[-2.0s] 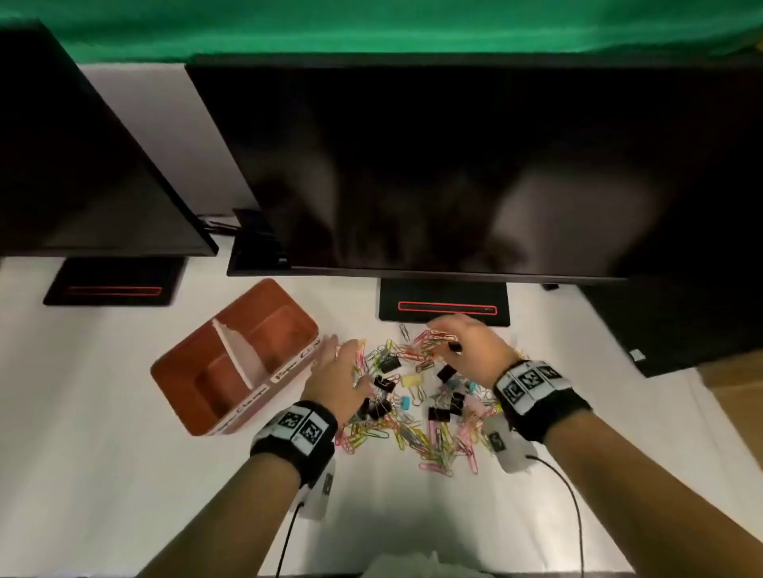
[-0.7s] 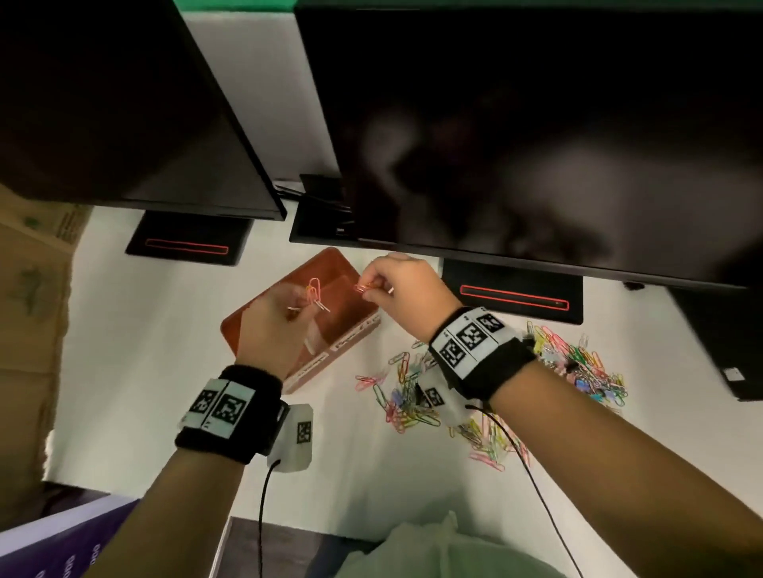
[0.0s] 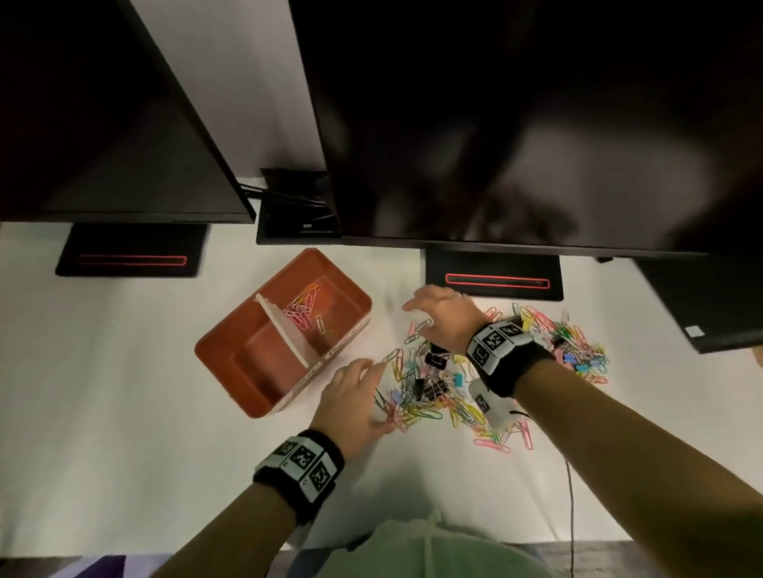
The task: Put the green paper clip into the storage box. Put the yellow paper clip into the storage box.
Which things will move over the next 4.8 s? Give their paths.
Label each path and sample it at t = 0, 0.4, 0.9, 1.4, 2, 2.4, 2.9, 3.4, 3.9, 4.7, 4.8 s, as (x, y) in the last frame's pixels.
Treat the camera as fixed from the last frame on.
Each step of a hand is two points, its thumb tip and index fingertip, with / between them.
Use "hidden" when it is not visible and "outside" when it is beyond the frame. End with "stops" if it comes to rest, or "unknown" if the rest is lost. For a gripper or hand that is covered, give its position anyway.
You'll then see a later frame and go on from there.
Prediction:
green paper clip: hidden hidden hidden hidden hidden hidden (392, 385) (335, 334) hidden hidden hidden
left hand: (397, 422)/(385, 361) (386, 394)/(388, 381) (383, 391)/(384, 387) (384, 381)/(383, 377) (384, 386)/(379, 342) (397, 395)/(399, 363) (387, 383)/(390, 380) (326, 341)/(326, 334) (394, 399)/(390, 350) (381, 377)/(384, 359) (376, 374)/(380, 365)
right hand: (423, 328)/(404, 307) (429, 348)/(416, 343) (428, 366)/(416, 359) (418, 351)/(418, 348) (428, 315)/(430, 295) (431, 363)/(424, 318) (432, 362)/(432, 361) (363, 313)/(359, 308) (426, 345)/(415, 329) (408, 349)/(399, 346) (409, 352)/(407, 349)

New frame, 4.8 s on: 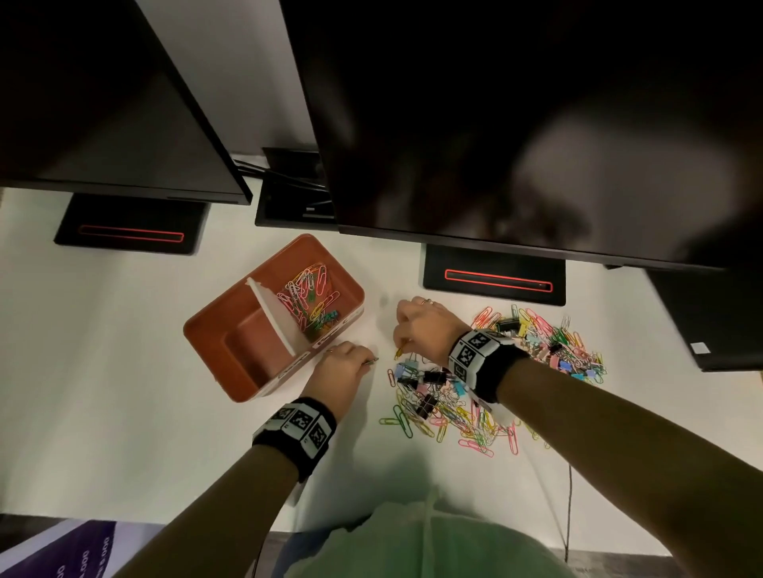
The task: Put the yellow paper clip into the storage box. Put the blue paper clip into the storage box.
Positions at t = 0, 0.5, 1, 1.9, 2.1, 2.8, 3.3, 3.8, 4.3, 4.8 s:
green paper clip: (372, 360) (361, 338) hidden hidden hidden hidden hidden hidden hidden hidden
yellow paper clip: (399, 350) (388, 324) hidden hidden hidden hidden hidden hidden hidden hidden
blue paper clip: hidden hidden hidden hidden hidden (437, 395) (390, 330) hidden hidden hidden
left hand: (365, 367)/(370, 357) (360, 346)/(366, 336) (370, 368)/(377, 344) (403, 408)/(399, 369) (409, 438)/(411, 391) (393, 395)/(393, 395) (336, 341)/(332, 337) (350, 362)/(355, 347) (382, 385)/(379, 380) (400, 382)/(415, 371)
right hand: (400, 347)/(398, 344) (389, 327)/(391, 326) (403, 347)/(398, 326) (452, 392)/(451, 367) (448, 453)/(437, 396) (445, 402)/(454, 401) (395, 335)/(394, 329) (397, 338)/(385, 330) (441, 389)/(437, 369) (443, 383)/(442, 383)

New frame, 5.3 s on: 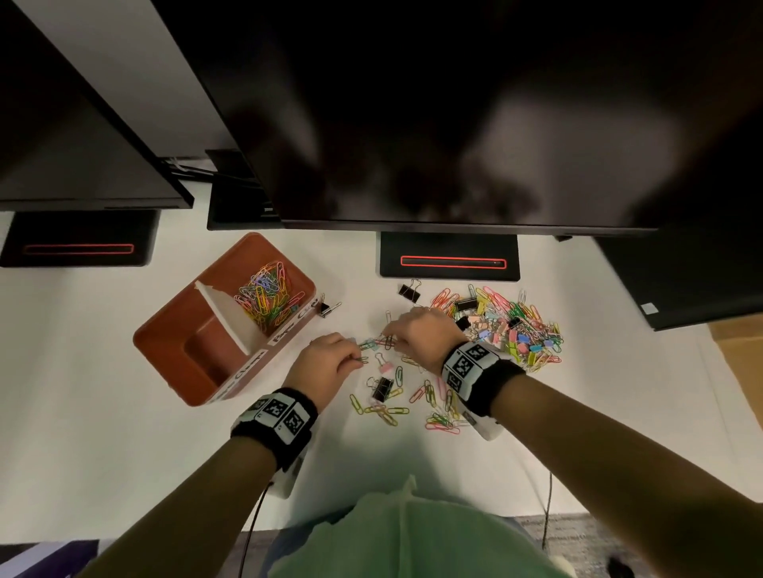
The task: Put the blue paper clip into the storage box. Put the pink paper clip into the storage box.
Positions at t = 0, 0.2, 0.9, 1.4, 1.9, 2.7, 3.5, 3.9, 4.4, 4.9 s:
left hand: (360, 366)/(357, 364) (340, 369)/(340, 362) (357, 360)/(356, 357) (249, 301)/(235, 284) (357, 356)/(357, 323) (353, 348)/(345, 333) (358, 373)/(351, 371) (357, 405)/(354, 405) (367, 417)/(368, 415) (382, 398)/(382, 391)
right hand: (397, 340)/(384, 332) (393, 336)/(391, 339) (396, 347)/(392, 349) (266, 285)/(261, 267) (387, 316)/(374, 314) (414, 329)/(413, 329) (401, 344)/(399, 344) (399, 359)/(396, 347) (397, 367)/(390, 357) (406, 377)/(396, 369)

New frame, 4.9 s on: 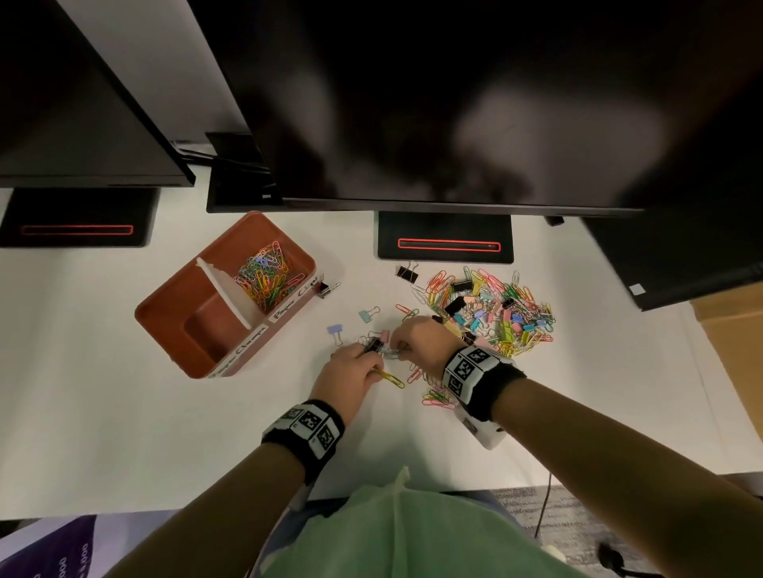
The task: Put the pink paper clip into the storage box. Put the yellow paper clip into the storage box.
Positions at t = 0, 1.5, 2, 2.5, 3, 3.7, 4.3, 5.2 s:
yellow paper clip: hidden hidden hidden hidden hidden (396, 380) (390, 358) (317, 287)
left hand: (380, 375)/(380, 368) (348, 337)/(348, 314) (368, 344)/(368, 332) (352, 326)/(358, 325) (370, 360)/(376, 336) (401, 388)/(407, 348) (386, 358)/(391, 355) (317, 301)/(319, 290)
right hand: (403, 354)/(393, 347) (405, 306)/(396, 294) (407, 315)/(403, 314) (407, 313)/(399, 316) (428, 343)/(413, 329) (437, 377)/(407, 345) (428, 362)/(422, 354) (387, 319)/(380, 319)

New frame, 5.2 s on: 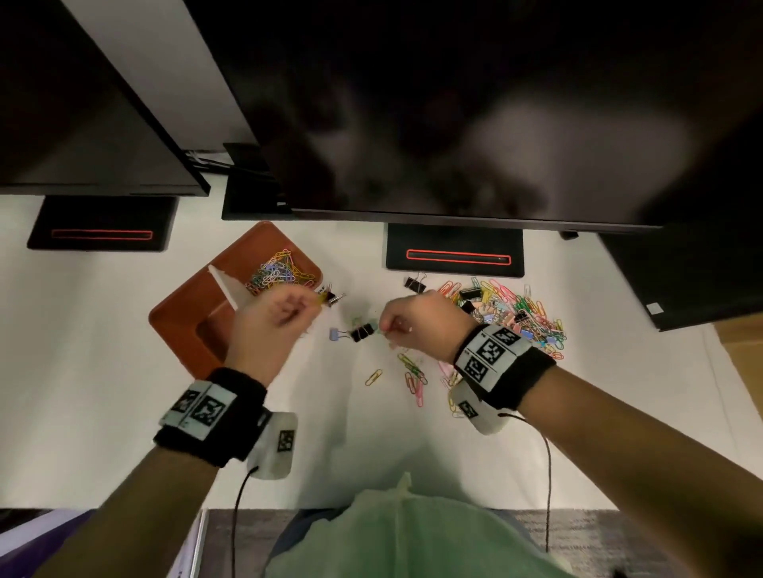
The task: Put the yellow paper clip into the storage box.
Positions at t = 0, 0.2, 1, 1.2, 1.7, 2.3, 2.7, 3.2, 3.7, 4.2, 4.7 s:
yellow paper clip: (320, 298) (249, 266) hidden hidden hidden hidden hidden hidden hidden hidden hidden
yellow paper clip: (373, 377) (373, 377) (371, 377) (376, 381) (399, 379) (408, 375) (415, 373) (385, 356) (349, 335) (307, 310) hidden
left hand: (319, 312)/(321, 302) (249, 278)/(248, 269) (378, 381)/(375, 374) (375, 381)/(374, 381) (398, 386)/(395, 373) (404, 382)/(408, 364) (408, 368)/(407, 369) (401, 356)/(406, 339) (380, 356)/(385, 356) (304, 313)/(309, 312) (239, 277)/(242, 247)
right hand: (389, 332)/(383, 331) (290, 277)/(285, 272) (407, 396)/(416, 359) (415, 381)/(414, 377) (423, 380)/(418, 372) (451, 364)/(449, 358) (444, 376)/(442, 373) (437, 365)/(424, 351) (433, 365)/(423, 362) (385, 350)/(377, 352) (257, 285)/(251, 260)

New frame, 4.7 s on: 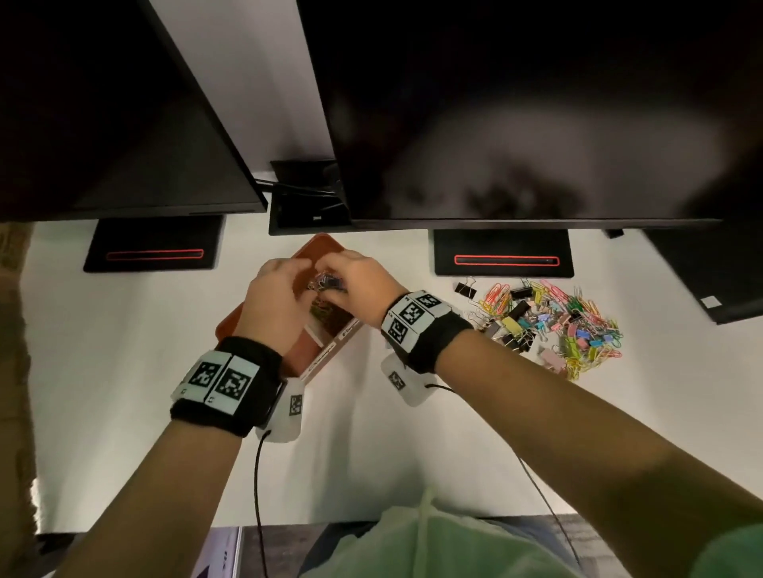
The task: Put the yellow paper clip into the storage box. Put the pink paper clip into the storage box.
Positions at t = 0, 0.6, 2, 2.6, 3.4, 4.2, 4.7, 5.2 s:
pink paper clip: hidden hidden (491, 328) (466, 289) hidden hidden hidden hidden
pink paper clip: hidden hidden (530, 335) (521, 303) hidden hidden hidden hidden
left hand: (310, 288)/(311, 259) (506, 299)/(509, 280) (492, 325)/(489, 323) (465, 304)/(465, 294) (354, 286)/(358, 273) (457, 343)/(463, 321) (463, 341)/(461, 325) (458, 334)/(454, 334)
right hand: (326, 295)/(318, 271) (559, 295)/(546, 282) (537, 332)/(530, 334) (526, 306)/(518, 303) (440, 278)/(428, 273) (515, 330)/(498, 310) (502, 332)/(491, 323) (508, 327)/(495, 329)

